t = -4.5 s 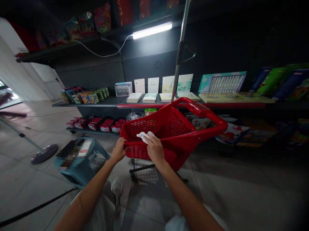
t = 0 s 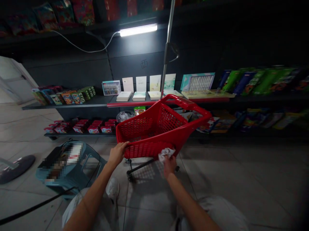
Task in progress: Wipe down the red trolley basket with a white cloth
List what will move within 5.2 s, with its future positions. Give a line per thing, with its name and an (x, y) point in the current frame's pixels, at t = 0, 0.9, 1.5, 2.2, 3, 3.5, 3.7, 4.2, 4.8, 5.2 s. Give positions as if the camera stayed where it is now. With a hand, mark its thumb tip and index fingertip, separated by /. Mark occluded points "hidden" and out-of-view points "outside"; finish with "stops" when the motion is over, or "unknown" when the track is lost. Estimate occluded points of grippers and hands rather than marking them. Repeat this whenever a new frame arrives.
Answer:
white cloth: hidden (157, 151) (144, 154) (169, 145) (149, 148) (166, 142) (148, 148) (175, 136) (162, 128) (165, 127)
left hand: (125, 148)/(129, 143) (123, 148)/(127, 142) (129, 150)/(129, 141) (128, 150)/(127, 140) (135, 150)/(131, 137) (133, 152)/(131, 137) (134, 151)/(131, 138) (131, 153)/(131, 137) (133, 152)/(132, 140) (131, 149)/(130, 141)

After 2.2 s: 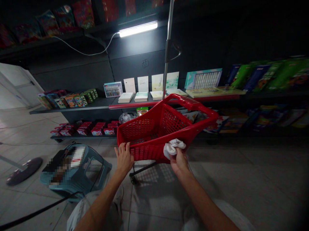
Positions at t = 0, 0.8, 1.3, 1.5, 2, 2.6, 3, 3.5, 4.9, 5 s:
red shopping trolley: (154, 133) (156, 133) (155, 132) (156, 133) (155, 133) (156, 134) (156, 135) (155, 138) (146, 139) (145, 139)
white cloth: (173, 148) (152, 151) (170, 145) (151, 151) (179, 139) (165, 130) (169, 130) (171, 134) (177, 130) (176, 131)
left hand: (130, 154)/(129, 143) (137, 154)/(133, 140) (135, 156)/(133, 141) (137, 155)/(132, 141) (133, 157)/(133, 141) (135, 156)/(134, 143) (133, 152)/(132, 145) (130, 151)/(128, 146) (130, 151)/(119, 144) (131, 148)/(120, 144)
right hand: (174, 146)/(176, 144) (152, 149)/(154, 148) (167, 144)/(173, 142) (150, 152)/(153, 149) (176, 139)/(183, 136) (165, 137)/(163, 133) (170, 134)/(169, 131) (172, 137)/(172, 133) (180, 134)/(178, 129) (179, 134)/(177, 129)

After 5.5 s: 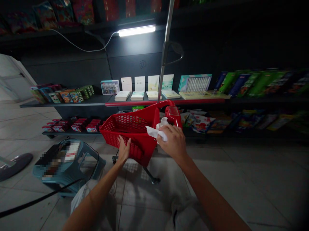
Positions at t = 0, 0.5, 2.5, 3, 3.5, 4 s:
red shopping trolley: (137, 132) (135, 130) (132, 128) (132, 131) (132, 133) (134, 132)
white cloth: (158, 130) (149, 136) (151, 117) (152, 115) (136, 125) (163, 119)
left hand: (129, 138)/(120, 134) (136, 142)/(125, 135) (131, 147)/(114, 133) unknown
right hand: (160, 135)/(159, 131) (152, 142)/(148, 137) (154, 118)/(151, 114) (156, 114)/(154, 112) (141, 127)/(137, 123) (167, 122)/(164, 119)

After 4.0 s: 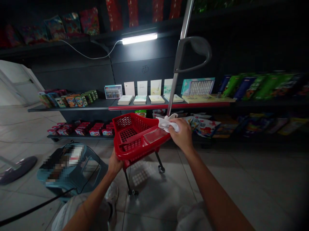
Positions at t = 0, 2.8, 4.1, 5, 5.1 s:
red shopping trolley: (138, 137) (142, 138) (138, 136) (148, 136) (148, 136)
white cloth: (167, 123) (162, 128) (135, 137) (122, 127) (120, 130)
left hand: (123, 154)/(121, 147) (109, 151)/(107, 142) (109, 137)/(111, 134) (113, 135)/(114, 133) (112, 133)/(113, 129)
right hand: (171, 126)/(168, 123) (165, 127)/(163, 123) (137, 140)/(135, 136) (124, 124)/(124, 121) (123, 129)/(123, 126)

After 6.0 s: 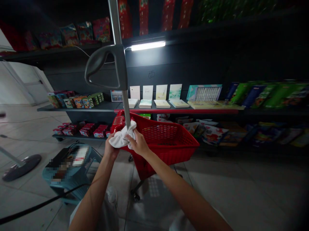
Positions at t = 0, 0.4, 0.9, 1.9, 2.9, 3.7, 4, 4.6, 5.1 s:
red shopping trolley: (155, 142) (156, 142) (153, 140) (153, 140) (153, 138) (150, 137) stops
white cloth: (123, 136) (134, 139) (147, 140) (135, 138) (140, 143) (145, 134) (151, 131) (144, 132) (155, 137)
left hand: (117, 133)/(119, 132) (115, 132)/(117, 133) (107, 132)/(115, 132) (128, 142)/(127, 141) (126, 136)/(126, 135) (125, 133)/(125, 133) (125, 133)/(125, 132) (127, 137)/(126, 136) (125, 136)/(123, 136)
right hand: (126, 135)/(127, 132) (138, 144)/(134, 139) (152, 148)/(146, 141) (138, 150)/(131, 145) (141, 147)/(136, 144) (147, 142)/(142, 139) (152, 139)/(148, 133) (148, 138)/(144, 133) (159, 139)/(156, 134)

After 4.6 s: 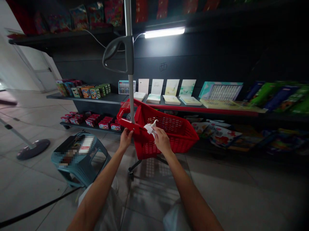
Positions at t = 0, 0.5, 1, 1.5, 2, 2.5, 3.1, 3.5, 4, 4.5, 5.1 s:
red shopping trolley: (158, 131) (156, 131) (150, 132) (145, 133) (145, 133) (148, 134) (149, 133) (149, 134) (151, 134) stops
white cloth: (151, 128) (163, 133) (153, 133) (152, 135) (169, 136) (145, 132) (171, 137) (150, 134) (153, 136) (179, 139) (152, 135)
right hand: (155, 134)/(151, 128) (166, 136)/(163, 131) (158, 138)/(154, 132) (160, 141)/(155, 134) (175, 141)/(171, 135) (153, 140)/(147, 132) (178, 146)/(171, 136) (159, 144)/(152, 133) (162, 144)/(155, 134) (185, 145)/(179, 136) (162, 143)/(155, 135)

